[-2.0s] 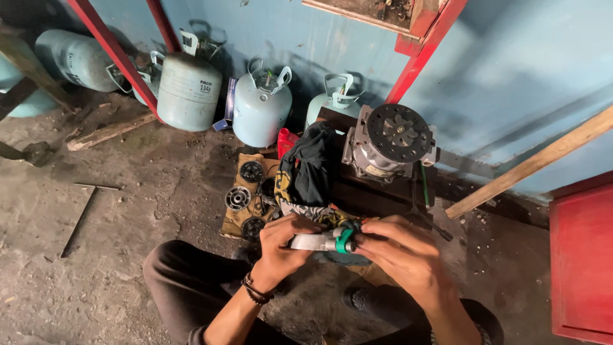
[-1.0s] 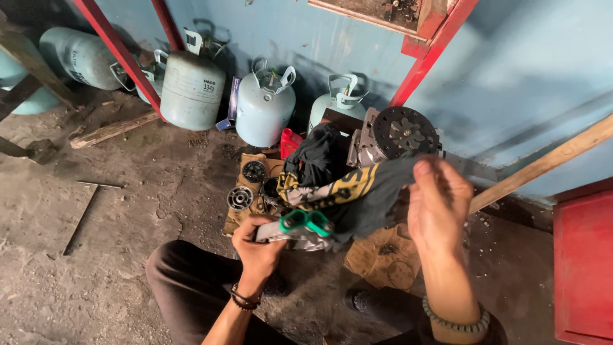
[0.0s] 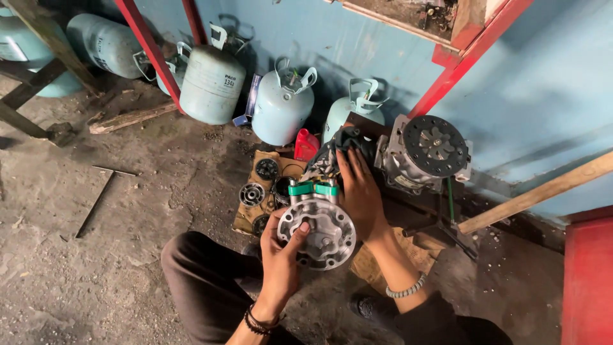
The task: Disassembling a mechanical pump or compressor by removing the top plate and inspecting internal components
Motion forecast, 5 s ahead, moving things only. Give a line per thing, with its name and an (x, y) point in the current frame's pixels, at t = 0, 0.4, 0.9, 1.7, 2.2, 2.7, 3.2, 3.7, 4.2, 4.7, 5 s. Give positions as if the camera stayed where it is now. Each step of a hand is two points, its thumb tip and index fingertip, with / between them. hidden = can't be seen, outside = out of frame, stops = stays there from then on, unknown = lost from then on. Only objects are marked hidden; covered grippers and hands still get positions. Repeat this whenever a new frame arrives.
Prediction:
round metal compressor head with green port caps: (317, 232) (326, 229) (325, 239) (354, 243) (317, 254) (275, 243) (274, 241) (281, 229) (291, 223) (302, 216) (309, 212)
dark rag with yellow and grey print: (333, 161) (339, 158) (343, 168) (343, 168) (343, 168) (343, 168) (341, 159) (385, 188) (302, 206) (295, 215) (313, 247)
left hand: (306, 228)/(299, 213) (295, 220)/(310, 206) (289, 222)/(310, 220) (311, 227)/(316, 236) (267, 239)/(313, 218) (231, 235)/(269, 214) (233, 234)/(269, 214) (238, 218)/(273, 200) (252, 217)/(292, 204) (259, 219)/(289, 212) (267, 219)/(295, 217)
right hand: (336, 186)/(338, 151) (335, 190)/(342, 160) (350, 258)/(356, 224) (376, 252)/(368, 229) (344, 249)/(337, 227) (327, 181)/(354, 153) (340, 166)/(346, 157) (399, 222)/(431, 207) (283, 245)/(297, 203) (290, 255)/(291, 245) (312, 284)/(299, 266)

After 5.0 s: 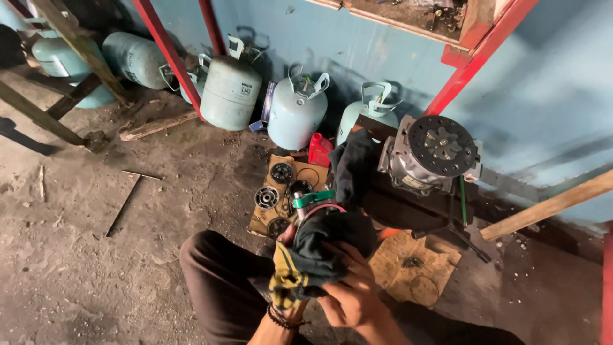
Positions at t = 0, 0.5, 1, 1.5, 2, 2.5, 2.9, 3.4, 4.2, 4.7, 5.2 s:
round metal compressor head with green port caps: (319, 218) (313, 233) (321, 241) (314, 243) (323, 230) (322, 228) (324, 240) (317, 249) (322, 254) (321, 265) (328, 250)
dark rag with yellow and grey print: (319, 252) (328, 230) (379, 250) (343, 231) (316, 253) (313, 255) (374, 283) (343, 220) (352, 230) (341, 238) (363, 252)
left hand: (278, 224)/(305, 222) (295, 229)/(315, 233) (284, 232)/(317, 213) (298, 239)/(323, 215) (282, 232)/(305, 210) (283, 233)/(306, 218) (287, 228)/(318, 213) (297, 238)/(322, 231) (304, 240)/(331, 228) (308, 243)/(327, 236) (302, 239)/(333, 228)
right hand: (318, 289)/(306, 270) (332, 246)/(334, 226) (390, 246)/(381, 248) (345, 263)/(346, 242) (299, 290)/(303, 268) (312, 292)/(308, 277) (383, 295)/(385, 283) (329, 251)/(325, 233) (352, 239)/(356, 219) (327, 265)/(325, 246) (353, 261)/(358, 250)

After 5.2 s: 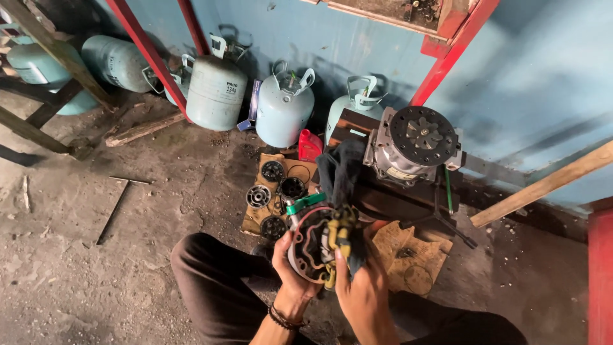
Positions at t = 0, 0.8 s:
dark rag with yellow and grey print: (345, 241) (368, 252)
left hand: (287, 233)/(319, 221) (274, 223)/(305, 209)
right hand: (338, 252)/(343, 241) (364, 264)/(365, 252)

